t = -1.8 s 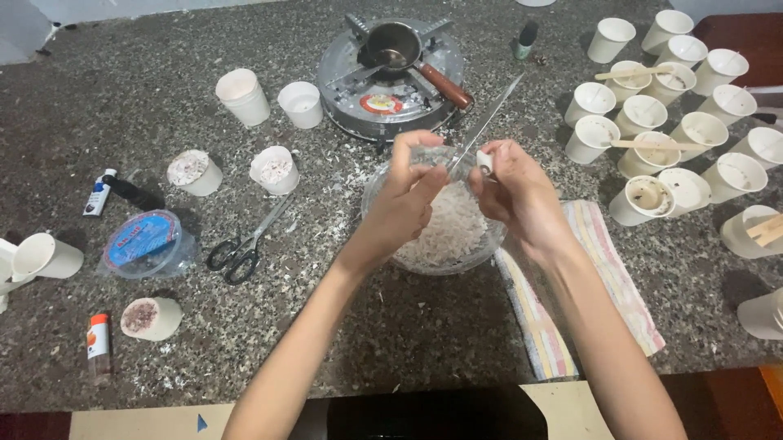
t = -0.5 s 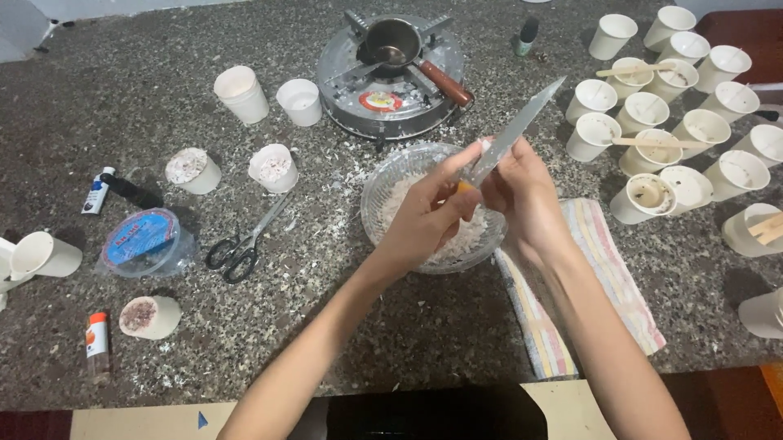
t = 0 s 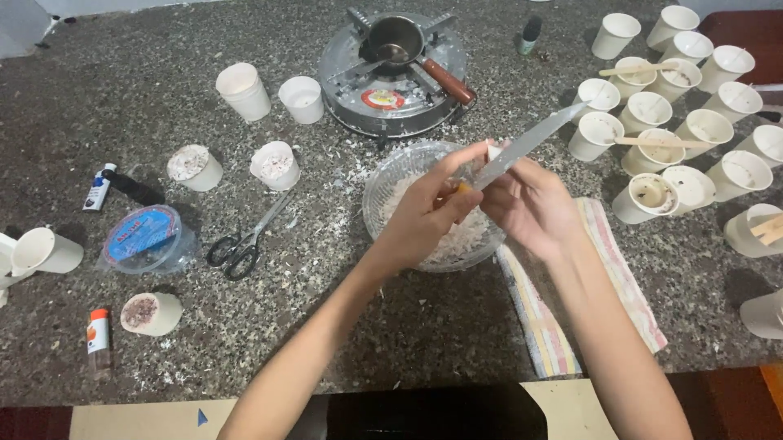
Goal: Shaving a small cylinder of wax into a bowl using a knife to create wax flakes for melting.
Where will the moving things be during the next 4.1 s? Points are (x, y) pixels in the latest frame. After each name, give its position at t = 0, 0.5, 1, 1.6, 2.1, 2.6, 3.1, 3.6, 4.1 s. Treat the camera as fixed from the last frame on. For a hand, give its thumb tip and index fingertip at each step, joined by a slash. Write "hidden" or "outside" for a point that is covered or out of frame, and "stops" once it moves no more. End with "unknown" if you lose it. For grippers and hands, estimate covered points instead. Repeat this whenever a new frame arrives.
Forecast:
knife with orange handle: (493, 170) (478, 152) (498, 172) (486, 159) (495, 159) (490, 163) (470, 160) (491, 162) (480, 160)
small white wax cylinder: (494, 153) (483, 165) (497, 157) (491, 168) (497, 147) (493, 147) (485, 164) (496, 155) (493, 162)
left hand: (479, 190)/(484, 140) (467, 175)/(476, 149) (482, 192)/(492, 139) (473, 183)/(484, 150) (470, 187)/(477, 132) (473, 183)/(487, 143) (460, 170)/(477, 159) (472, 184)/(491, 155) (464, 177)/(486, 159)
right hand: (507, 150)/(480, 160) (489, 158)/(467, 154) (507, 149)/(484, 165) (500, 155)/(490, 177) (516, 141)/(493, 148) (514, 142)/(502, 145) (480, 162)/(491, 157) (501, 158)/(505, 154) (488, 163)/(500, 156)

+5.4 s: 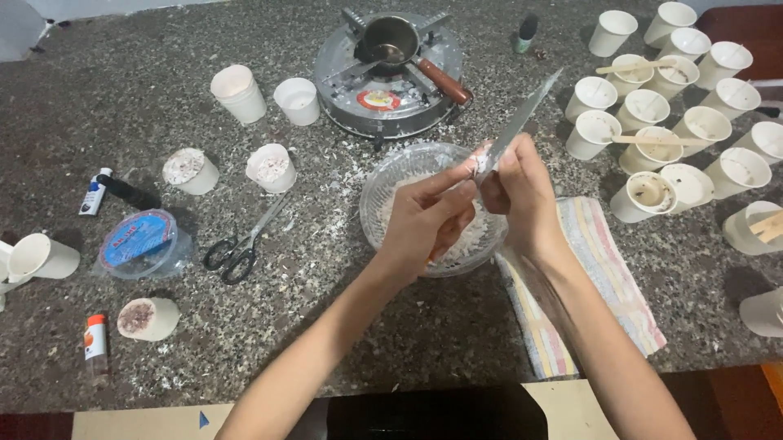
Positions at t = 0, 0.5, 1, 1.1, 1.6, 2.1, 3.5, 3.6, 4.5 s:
left hand: (469, 187)/(480, 160) (460, 174)/(476, 149) (476, 184)/(484, 149) (476, 183)/(487, 147) (465, 178)/(482, 153) (472, 185)/(487, 149) (466, 185)/(477, 159) (462, 183)/(477, 158) (469, 187)/(468, 159)
right hand: (512, 147)/(485, 158) (512, 142)/(489, 145) (515, 146)/(498, 150) (515, 147)/(499, 152) (500, 149)/(489, 153) (510, 146)/(500, 156) (506, 150)/(495, 166) (505, 150)/(496, 164) (489, 148)/(479, 159)

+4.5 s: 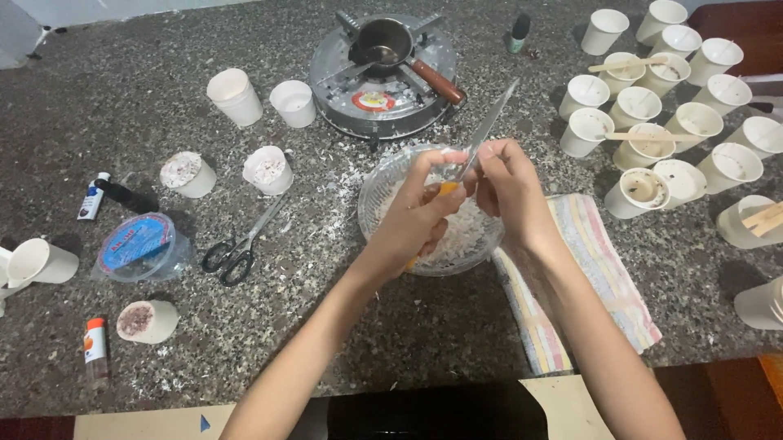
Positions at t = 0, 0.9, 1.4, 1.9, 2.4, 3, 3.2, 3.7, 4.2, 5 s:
knife with orange handle: (467, 161) (485, 173) (490, 176) (495, 179) (492, 177) (488, 174) (489, 173) (469, 162) (494, 181) (493, 181)
left hand: (463, 187)/(462, 160) (470, 191)/(473, 147) (470, 196)/(476, 143) (475, 197)/(484, 151) (475, 195)/(482, 154) (469, 190)/(476, 162) (471, 189)/(478, 164) (455, 178)/(473, 154) (476, 204)/(482, 148) (480, 197)/(489, 142)
right hand: (483, 148)/(473, 159) (478, 152)/(472, 155) (482, 151)/(472, 159) (498, 146)/(492, 169) (494, 150)/(480, 159) (480, 156)/(472, 162) (500, 160)/(481, 169) (491, 161)/(485, 165) (493, 152)/(481, 161) (497, 151)/(479, 161)

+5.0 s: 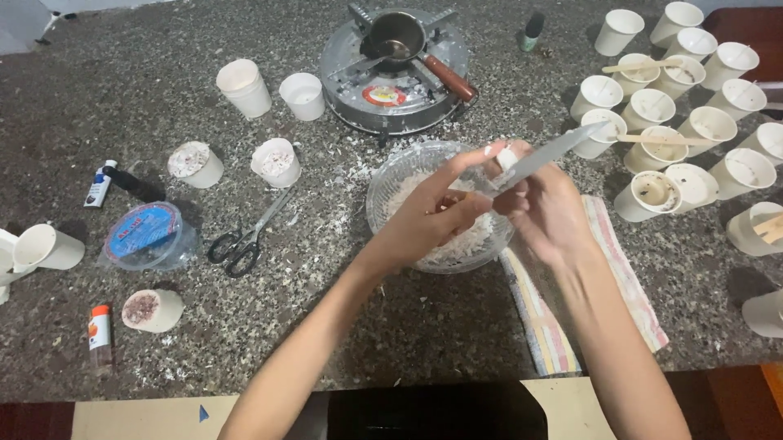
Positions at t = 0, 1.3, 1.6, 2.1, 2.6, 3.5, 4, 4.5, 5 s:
knife with orange handle: (508, 178) (501, 167) (493, 151) (478, 146) (475, 150) (455, 147) (444, 150) (488, 159) (491, 162)
small white wax cylinder: (507, 158) (495, 165) (489, 167) (509, 161) (515, 151) (503, 144) (495, 145) stops
left hand: (494, 194)/(505, 138) (486, 186)/(494, 157) (477, 172)/(484, 151) (467, 167)/(478, 139) (461, 169)/(468, 125) (451, 189)/(449, 160) (451, 191)/(440, 156) (473, 179)/(467, 130) (477, 185)/(484, 135)
right hand: (512, 149)/(492, 159) (494, 153)/(471, 157) (498, 161)/(490, 172) (520, 157)/(511, 159) (529, 141)/(520, 148) (511, 141)/(503, 144) (505, 145)/(491, 131) (497, 146)/(481, 130) (501, 148)/(495, 163)

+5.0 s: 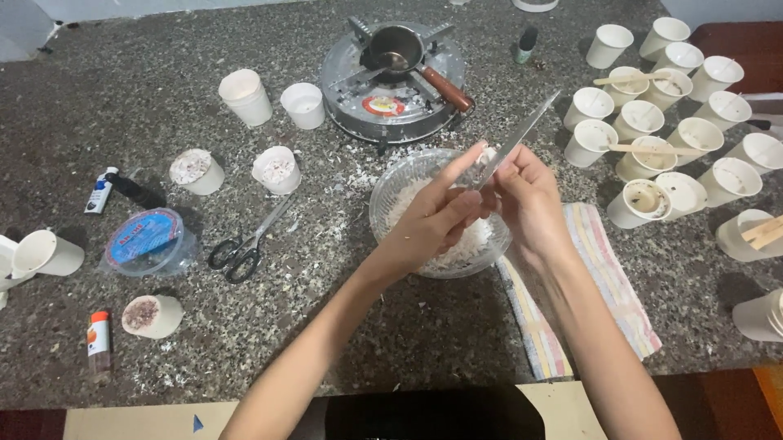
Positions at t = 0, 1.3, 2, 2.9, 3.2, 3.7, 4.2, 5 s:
knife with orange handle: (488, 170) (488, 175) (492, 175) (484, 167) (494, 176) (480, 163) (464, 164) (491, 176)
left hand: (475, 192)/(481, 144) (479, 191)/(491, 146) (482, 195)/(487, 141) (472, 188)/(489, 143) (477, 194)/(490, 145) (470, 183)/(480, 157) (455, 172)/(478, 151) (477, 195)/(489, 152)
right hand: (497, 157)/(491, 171) (505, 167)/(509, 166) (508, 157)/(498, 163) (501, 157)/(507, 155) (513, 161)/(494, 150) (499, 162)/(490, 160) (509, 153)/(494, 165) (508, 159)/(516, 154)

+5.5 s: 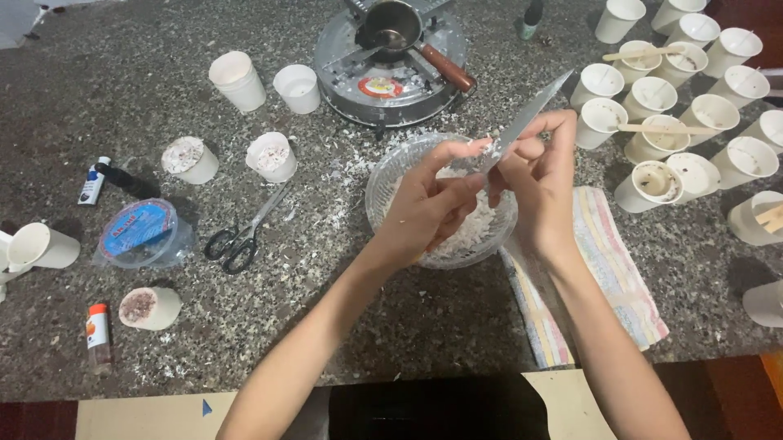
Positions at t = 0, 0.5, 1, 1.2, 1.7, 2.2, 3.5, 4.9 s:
knife with orange handle: (492, 156) (481, 158) (498, 162) (496, 160) (492, 161) (492, 159) (499, 167) (475, 145)
left hand: (477, 177)/(486, 149) (472, 169)/(489, 144) (483, 184)/(498, 141) (482, 182)/(495, 147) (475, 174)/(495, 150) (475, 175)/(495, 145) (487, 188)/(500, 140) (458, 164)/(485, 144)

